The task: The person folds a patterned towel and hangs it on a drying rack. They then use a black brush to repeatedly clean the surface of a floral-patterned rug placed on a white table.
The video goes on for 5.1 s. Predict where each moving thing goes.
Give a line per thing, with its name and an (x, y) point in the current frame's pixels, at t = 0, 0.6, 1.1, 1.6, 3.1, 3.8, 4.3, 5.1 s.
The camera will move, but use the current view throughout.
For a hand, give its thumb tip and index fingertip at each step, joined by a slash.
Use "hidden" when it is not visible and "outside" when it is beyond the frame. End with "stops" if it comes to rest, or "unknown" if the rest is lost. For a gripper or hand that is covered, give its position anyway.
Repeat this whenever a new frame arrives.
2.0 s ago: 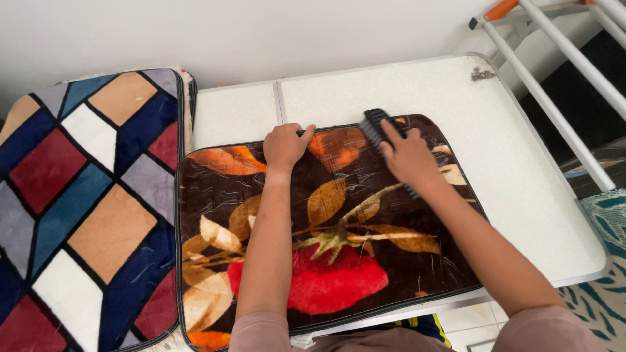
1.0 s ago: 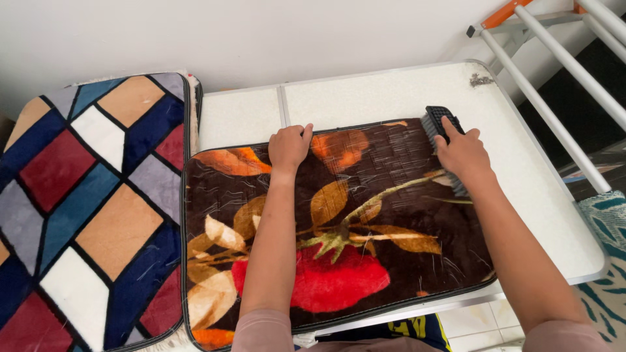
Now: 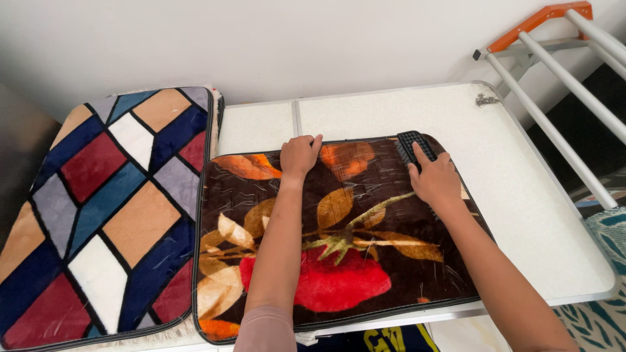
black scrub brush: (425, 171) (427, 174) (358, 172) (400, 159) (371, 150) (367, 155) (448, 150) (434, 161)
left hand: (320, 136)/(312, 154) (319, 137)/(310, 153) (319, 135)/(311, 151) (318, 136)/(310, 153) (329, 166)/(315, 142) (322, 160)/(309, 155) (322, 161)/(305, 154) (324, 158)/(311, 152)
right hand: (411, 166)/(417, 144) (413, 165)/(420, 143) (343, 171)/(344, 147) (388, 153)/(393, 133) (358, 144)/(364, 121) (351, 153)/(358, 126) (434, 139)/(449, 119) (419, 159)/(423, 136)

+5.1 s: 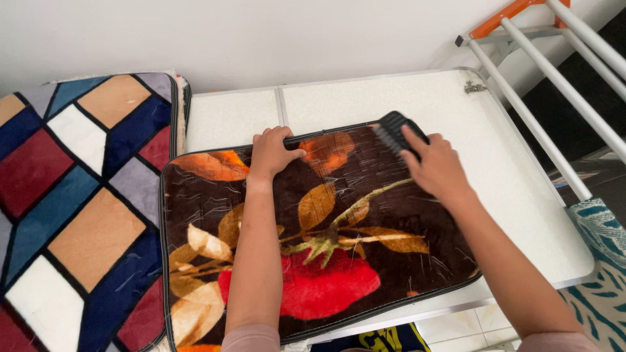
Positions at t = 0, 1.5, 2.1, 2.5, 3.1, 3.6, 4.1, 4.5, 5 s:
black scrub brush: (418, 154) (403, 167) (421, 171) (354, 206) (356, 197) (425, 168) (368, 182) (424, 158) (398, 179)
left hand: (305, 155)/(291, 149) (295, 136)/(288, 144) stops
right hand: (403, 153)/(406, 128) (389, 160)/(394, 138) (407, 162)/(414, 140) (338, 201)/(336, 173) (342, 198)/(342, 170) (407, 155)/(416, 132) (353, 177)/(351, 156) (410, 148)/(417, 125) (385, 165)/(387, 144)

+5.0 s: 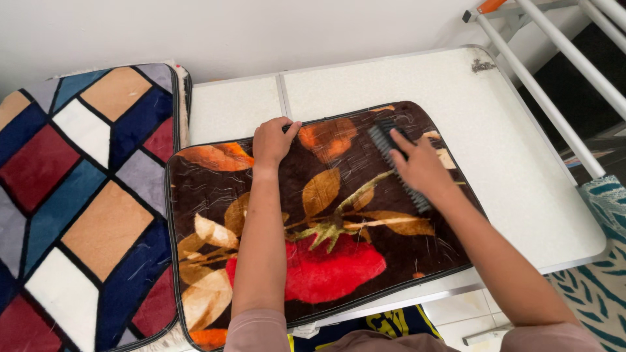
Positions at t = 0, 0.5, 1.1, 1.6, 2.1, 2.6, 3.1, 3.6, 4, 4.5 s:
black scrub brush: (404, 166) (364, 177) (437, 151) (404, 154) (377, 178) (447, 152) (375, 193) (407, 174) (400, 173) (378, 179)
brown floral rug: (327, 214) (326, 214) (327, 216) (326, 215) (326, 215) (326, 215) (326, 216) (317, 197) (321, 185) (320, 189)
left hand: (300, 123)/(291, 128) (301, 122)/(292, 128) (303, 124)/(296, 131) (302, 123)/(294, 127) (302, 122)/(294, 128) (302, 121)/(293, 126) (301, 123)/(292, 128) (287, 105)/(277, 109) (303, 113)/(271, 118) (295, 129)/(270, 131)
right hand: (391, 152)/(393, 131) (350, 174)/(348, 148) (420, 136)/(430, 115) (392, 144)/(394, 124) (357, 178)/(356, 153) (433, 138)/(440, 116) (357, 188)/(355, 163) (392, 168)/(394, 140) (382, 169)/(381, 144) (362, 179)/(359, 153)

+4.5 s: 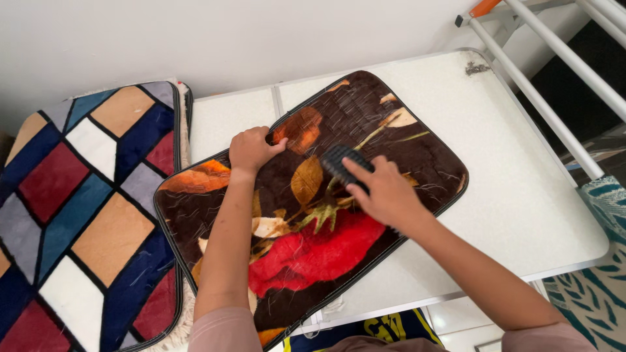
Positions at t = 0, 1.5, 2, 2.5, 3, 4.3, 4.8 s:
black scrub brush: (366, 188) (430, 145) (396, 176) (393, 163) (421, 147) (383, 158) (432, 148)
brown floral rug: (313, 198) (313, 197) (309, 208) (308, 211) (308, 211) (305, 218) (307, 222)
left hand: (287, 140)/(262, 144) (282, 140)/(265, 139) (284, 147)/(268, 142) (283, 149)/(267, 146) (283, 151)/(266, 148) (282, 156)/(266, 151) (284, 158)/(269, 147)
right hand: (350, 189)/(347, 163) (408, 145)/(411, 120) (379, 175)/(378, 148) (375, 173)/(376, 142) (404, 142)/(408, 119) (367, 160)/(367, 133) (414, 139)/(423, 118)

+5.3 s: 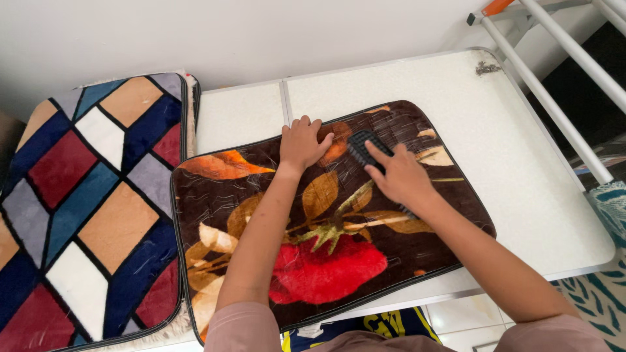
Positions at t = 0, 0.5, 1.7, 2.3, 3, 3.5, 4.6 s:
black scrub brush: (385, 173) (430, 138) (373, 149) (385, 132) (423, 122) (419, 132) (451, 132)
left hand: (329, 135)/(317, 125) (327, 140)/(316, 124) (316, 138)/(312, 134) stops
right hand: (367, 169)/(369, 144) (414, 127)/(418, 104) (355, 135)/(359, 112) (368, 123)/(375, 100) (406, 107)/(419, 85) (403, 116)/(411, 98) (436, 116)/(448, 96)

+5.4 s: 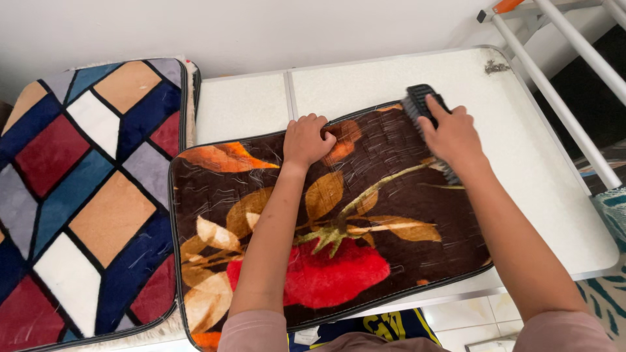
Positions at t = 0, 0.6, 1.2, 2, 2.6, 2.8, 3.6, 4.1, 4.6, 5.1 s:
black scrub brush: (437, 133) (440, 142) (408, 159) (398, 141) (381, 131) (435, 131) (429, 129) (387, 138) (382, 140) (423, 140)
left hand: (325, 135)/(322, 130) (321, 128)/(322, 122) (343, 138)/(317, 143) (343, 139)/(317, 144) (334, 143)/(329, 138) stops
right hand: (420, 118)/(429, 96) (426, 129)/(432, 107) (393, 147)/(398, 124) (385, 129)/(390, 110) (362, 124)/(367, 100) (422, 113)/(432, 96) (413, 112)/(422, 94) (370, 127)/(375, 106) (364, 142)/(374, 110) (408, 130)/(413, 107)

